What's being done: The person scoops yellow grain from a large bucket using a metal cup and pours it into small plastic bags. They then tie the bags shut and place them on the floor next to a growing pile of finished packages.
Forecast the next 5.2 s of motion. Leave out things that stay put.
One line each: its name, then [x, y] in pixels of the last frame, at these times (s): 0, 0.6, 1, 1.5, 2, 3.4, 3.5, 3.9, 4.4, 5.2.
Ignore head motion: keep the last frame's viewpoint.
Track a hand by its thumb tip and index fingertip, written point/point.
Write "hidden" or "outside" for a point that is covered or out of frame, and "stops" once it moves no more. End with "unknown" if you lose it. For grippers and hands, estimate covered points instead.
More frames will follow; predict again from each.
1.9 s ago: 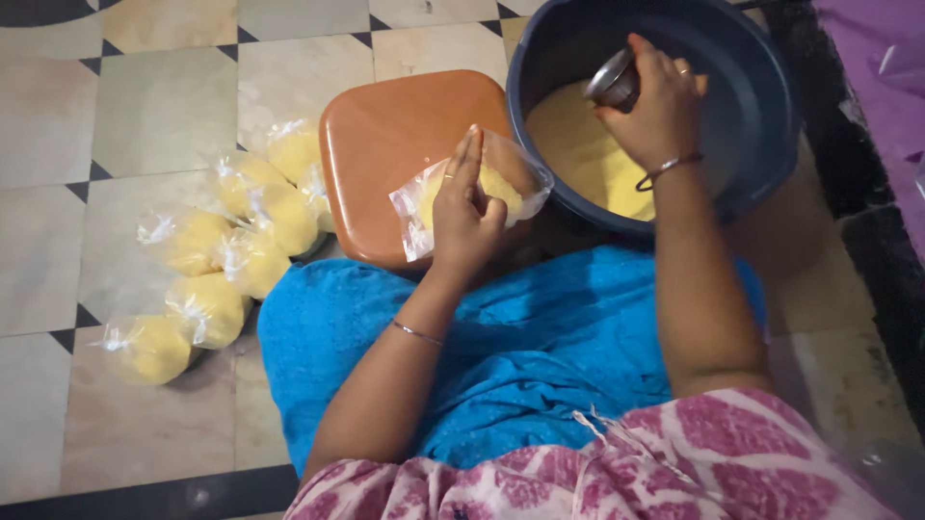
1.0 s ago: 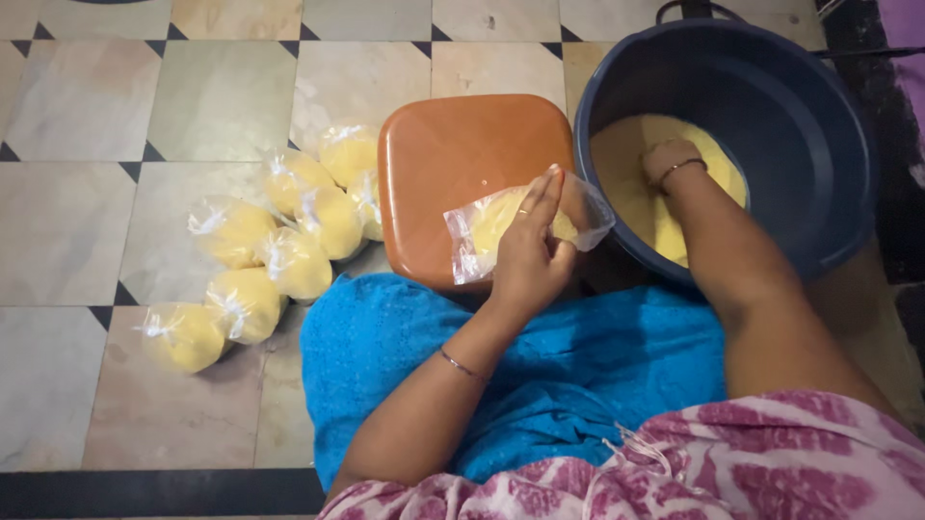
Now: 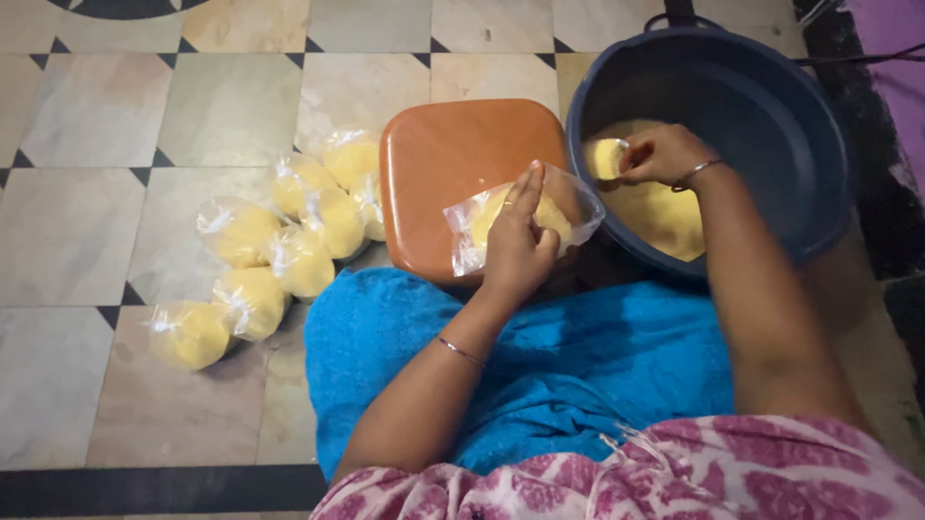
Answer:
small metal cup: [607, 159] [662, 171] [683, 152] [591, 173] [552, 204] [540, 198] [543, 196] [601, 161] [633, 214] hidden
plastic bag of yellow grain: [513, 214] [523, 217] [528, 217] [526, 216] [503, 218] [492, 223] [497, 222] [528, 213] [530, 214] [518, 214]
left hand: [546, 232]/[538, 164] [538, 228]/[532, 161] [538, 230]/[536, 161] [533, 225]/[531, 156] [540, 226]/[535, 158] [533, 221]/[520, 156] [533, 219]/[520, 155] [530, 222]/[518, 152] [531, 221]/[520, 151] [557, 248]/[556, 246]
right hand: [624, 177]/[623, 167] [671, 192]/[677, 181] [683, 175]/[696, 168] [604, 203]/[613, 188] [556, 222]/[567, 206] [543, 214]/[531, 168] [541, 218]/[533, 161] [577, 192]/[603, 134] [633, 201]/[642, 192] [574, 187]/[561, 161]

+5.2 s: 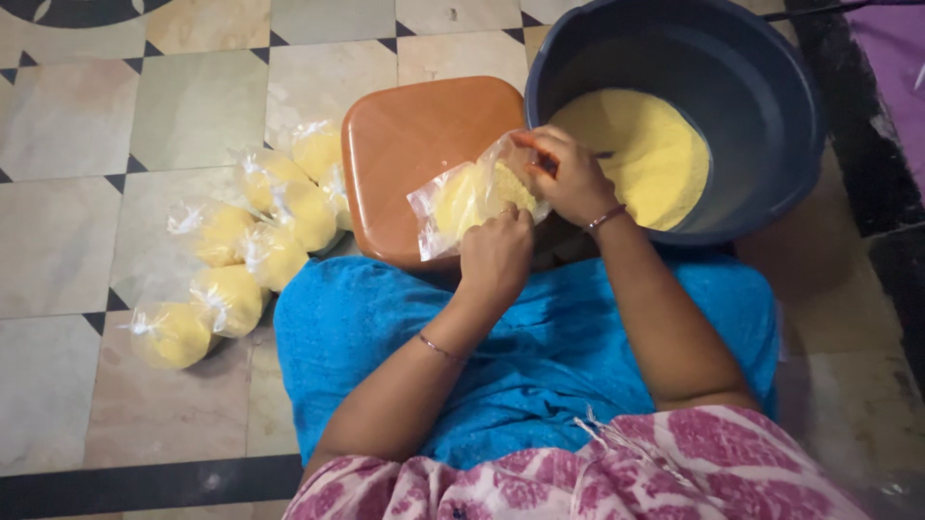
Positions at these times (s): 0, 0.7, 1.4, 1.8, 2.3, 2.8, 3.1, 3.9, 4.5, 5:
plastic bag of yellow grain: [477, 198] [474, 172] [490, 192] [477, 188] [469, 183] [466, 189] [473, 187] [476, 199] [479, 199] [482, 194]
left hand: [520, 230]/[518, 228] [433, 172]/[434, 171] [448, 206]/[429, 190] [413, 169]/[398, 171] [404, 171]/[392, 173] [411, 169]/[391, 174] [414, 180]/[404, 179] [426, 188]/[415, 188] [428, 185]/[417, 185] [438, 209]/[437, 202]
right hand: [532, 166]/[515, 140] [557, 139]/[548, 133] [549, 138]/[562, 139] [549, 136]/[559, 136] [550, 149]/[561, 148] [544, 142]/[549, 145] [546, 141]/[557, 141] [546, 184]/[559, 168] [547, 200]/[553, 187] [553, 169]/[559, 161]

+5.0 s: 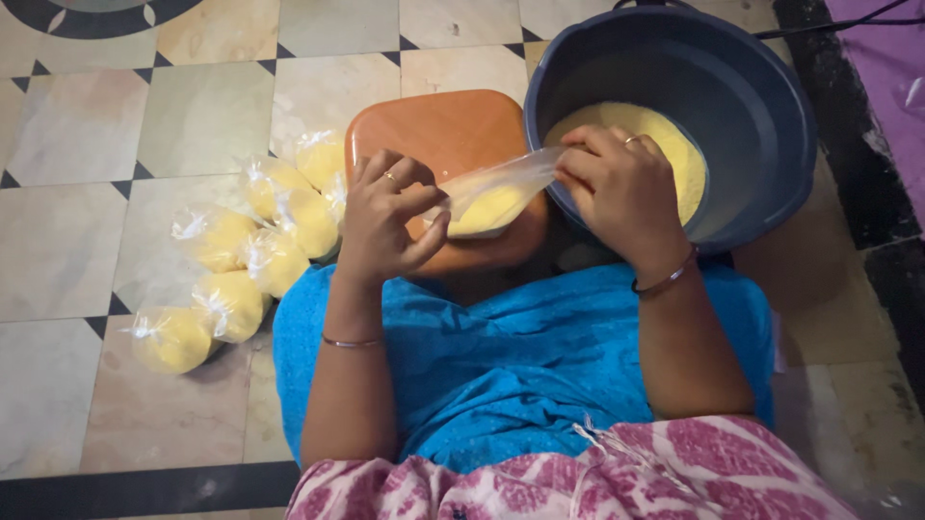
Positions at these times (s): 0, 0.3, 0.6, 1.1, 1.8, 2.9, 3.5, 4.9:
plastic bag of yellow grain: [486, 199] [481, 201] [481, 201] [480, 195] [478, 191] [481, 202] [464, 210] [500, 231]
left hand: [442, 213]/[441, 207] [438, 185]/[418, 196] [432, 184]/[412, 193] [415, 177]/[411, 167] [413, 188]/[433, 142] [438, 183]/[430, 202] [400, 155]/[422, 166] [501, 208]/[495, 210]
right hand: [556, 176]/[561, 168] [558, 180]/[567, 172] [558, 178]/[567, 170] [553, 147]/[564, 134] [546, 160]/[531, 142] [533, 158]/[533, 159] [500, 195]/[503, 198] [508, 184]/[502, 177]

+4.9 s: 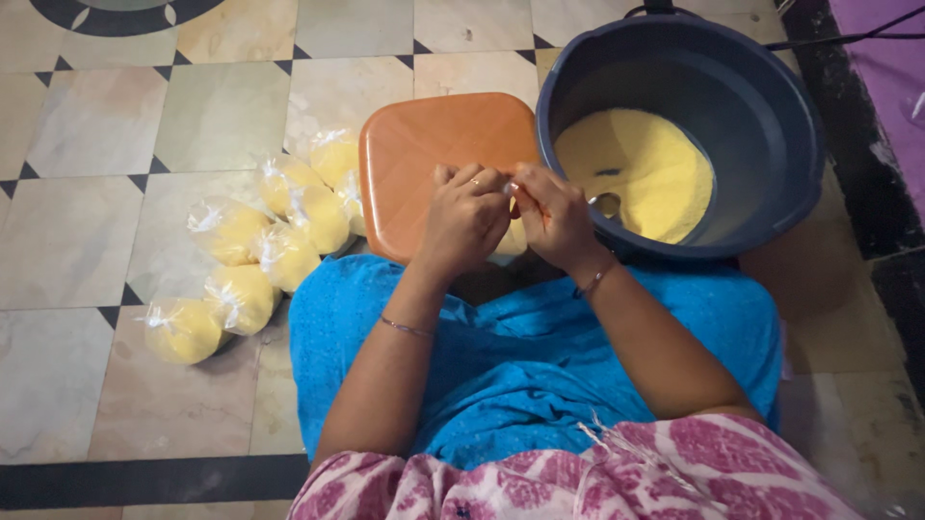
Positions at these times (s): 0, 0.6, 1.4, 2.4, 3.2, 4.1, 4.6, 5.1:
plastic bag of yellow grain: [509, 231] [514, 224] [518, 222] [493, 217] [495, 218] [509, 204] [506, 218] [502, 212]
left hand: [509, 209]/[504, 211] [516, 187]/[510, 179] [510, 196]/[510, 181] [474, 187]/[478, 199] [490, 181]/[486, 199] [486, 201]/[485, 202] [504, 189]/[496, 212] [497, 183]/[502, 192]
right hand: [517, 185]/[511, 178] [524, 165]/[521, 166] [521, 163]/[516, 164] [491, 190]/[495, 165] [501, 186]/[503, 178] [532, 160]/[536, 158] [507, 181]/[506, 173] [518, 173]/[522, 165]

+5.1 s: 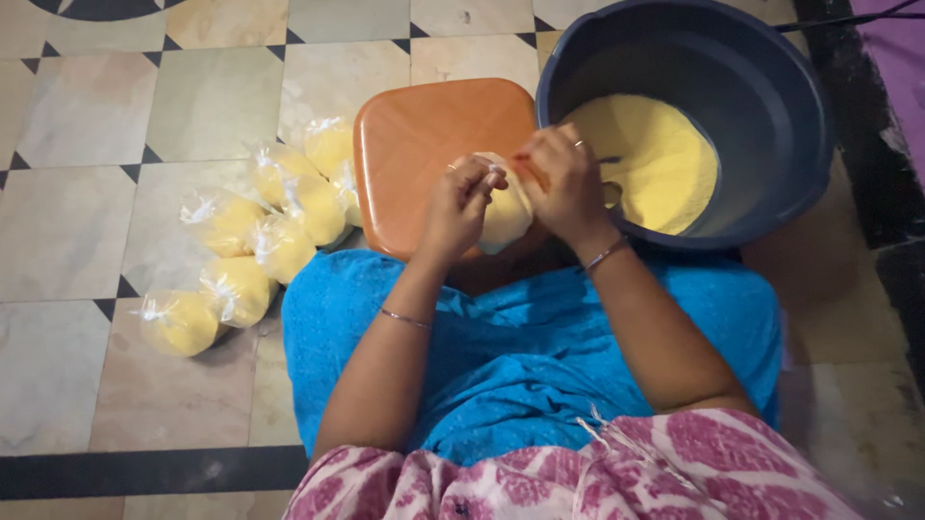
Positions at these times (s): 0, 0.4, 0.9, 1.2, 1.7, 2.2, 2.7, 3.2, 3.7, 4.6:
plastic bag of yellow grain: [502, 207] [440, 184] [258, 201] [213, 328] [224, 371] stops
empty clear plastic bag: hidden hidden hidden hidden hidden hidden hidden hidden outside [587, 177]
left hand: [497, 176]/[502, 185] [413, 149]/[421, 156] [218, 180]/[225, 181] [173, 305]/[181, 304] [179, 327]/[182, 325] [208, 296]/[206, 302] [203, 305]/[200, 309] [197, 307]/[196, 312] [215, 205]/[219, 212] [466, 166]/[508, 123]
right hand: [518, 166]/[522, 158] [545, 161]/[564, 125] [538, 171]/[551, 140] [533, 160]/[549, 135] [802, 176]/[829, 150] [766, 322]/[768, 334] [796, 346]/[802, 359] [836, 357]/[851, 365] outside [569, 138]/[570, 104]

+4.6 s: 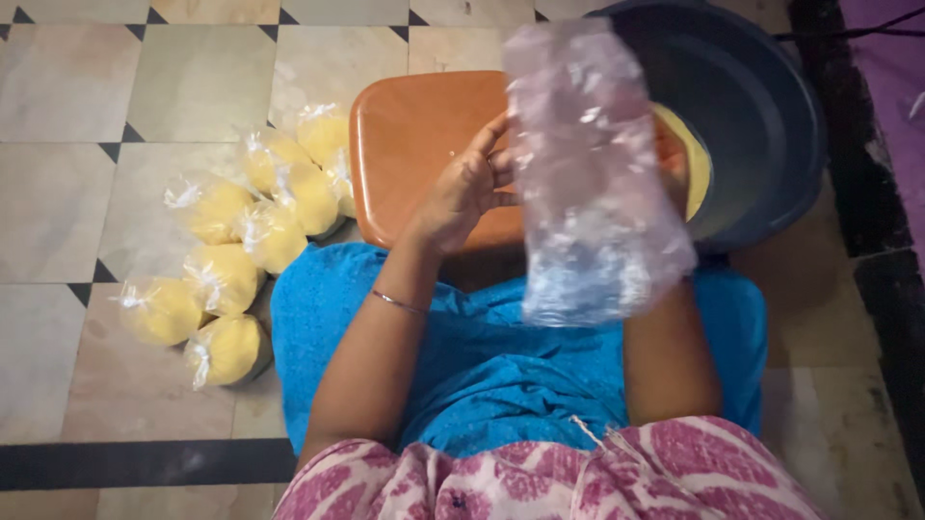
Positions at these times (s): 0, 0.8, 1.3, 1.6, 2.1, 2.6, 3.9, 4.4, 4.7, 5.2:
empty clear plastic bag: [593, 173] [456, 135] [507, 124] [501, 135] [501, 135] [505, 142] [492, 144] [486, 135] [482, 116] [504, 137]
left hand: [475, 156]/[515, 116] [390, 127]/[390, 110] [397, 115]/[397, 109] [412, 119]/[417, 117] [398, 118]/[413, 118] [404, 115]/[411, 112] [391, 121]/[398, 132] [521, 170]/[497, 116] [491, 168]/[490, 125] [503, 173]/[501, 179]
right hand: [578, 133]/[579, 100] [538, 165]/[525, 167] [579, 143]/[564, 142] [565, 162]/[560, 128] [608, 134]/[575, 112] [601, 137]/[574, 123] [556, 176]/[577, 113] [516, 178]/[537, 127] [523, 179]/[539, 128] [637, 130]/[633, 110]

